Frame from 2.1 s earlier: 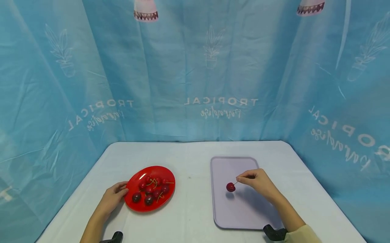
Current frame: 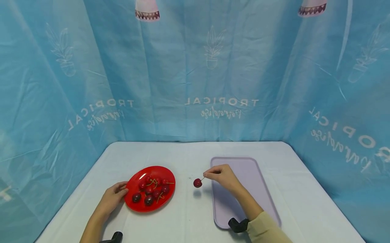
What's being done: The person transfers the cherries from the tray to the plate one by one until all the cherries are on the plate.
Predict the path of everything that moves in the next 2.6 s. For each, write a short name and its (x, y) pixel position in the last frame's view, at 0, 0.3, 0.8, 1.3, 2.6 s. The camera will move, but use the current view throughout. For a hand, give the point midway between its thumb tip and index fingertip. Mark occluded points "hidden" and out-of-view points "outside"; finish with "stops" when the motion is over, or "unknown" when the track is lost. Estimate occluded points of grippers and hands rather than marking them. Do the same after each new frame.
red cherry with stem: (197, 183) (194, 183) (186, 184) (180, 187) (165, 192)
right hand: (205, 175) (201, 175) (193, 176) (186, 178) (172, 183)

